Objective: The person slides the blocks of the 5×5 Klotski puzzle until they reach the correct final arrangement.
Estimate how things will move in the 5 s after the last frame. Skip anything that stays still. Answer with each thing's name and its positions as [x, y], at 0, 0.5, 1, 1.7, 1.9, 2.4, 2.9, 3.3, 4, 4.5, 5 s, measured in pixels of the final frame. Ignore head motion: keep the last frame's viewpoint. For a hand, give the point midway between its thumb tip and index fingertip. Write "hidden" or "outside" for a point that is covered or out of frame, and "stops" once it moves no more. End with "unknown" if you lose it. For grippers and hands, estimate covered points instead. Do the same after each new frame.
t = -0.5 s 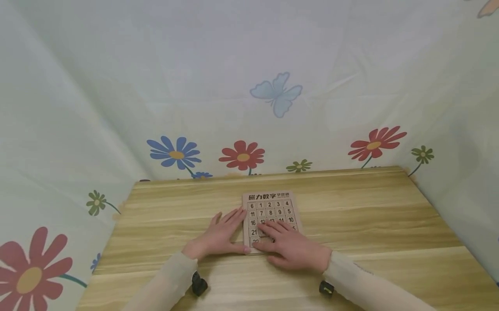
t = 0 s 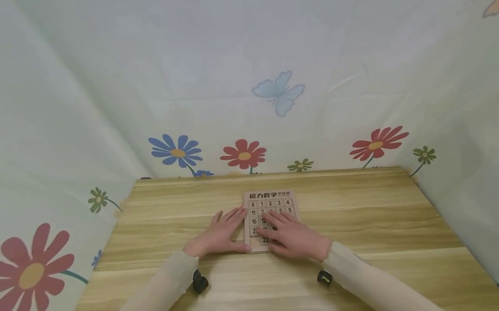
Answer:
wooden tile numbered 21: [255, 231] [255, 241] stops
right hand: [258, 236] [253, 234] [254, 236] [251, 226] [250, 215] [255, 217] [252, 211] [260, 209] [264, 209] [276, 208] [285, 215]

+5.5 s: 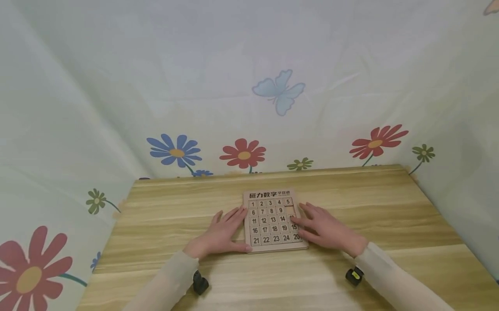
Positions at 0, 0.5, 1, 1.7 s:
wooden tile numbered 15: [294, 227] [294, 226] [292, 218] [292, 217]
wooden tile numbered 20: [296, 237] [296, 237] [296, 237] [294, 227]
right hand: [288, 222] [287, 221] [291, 224] [294, 233]

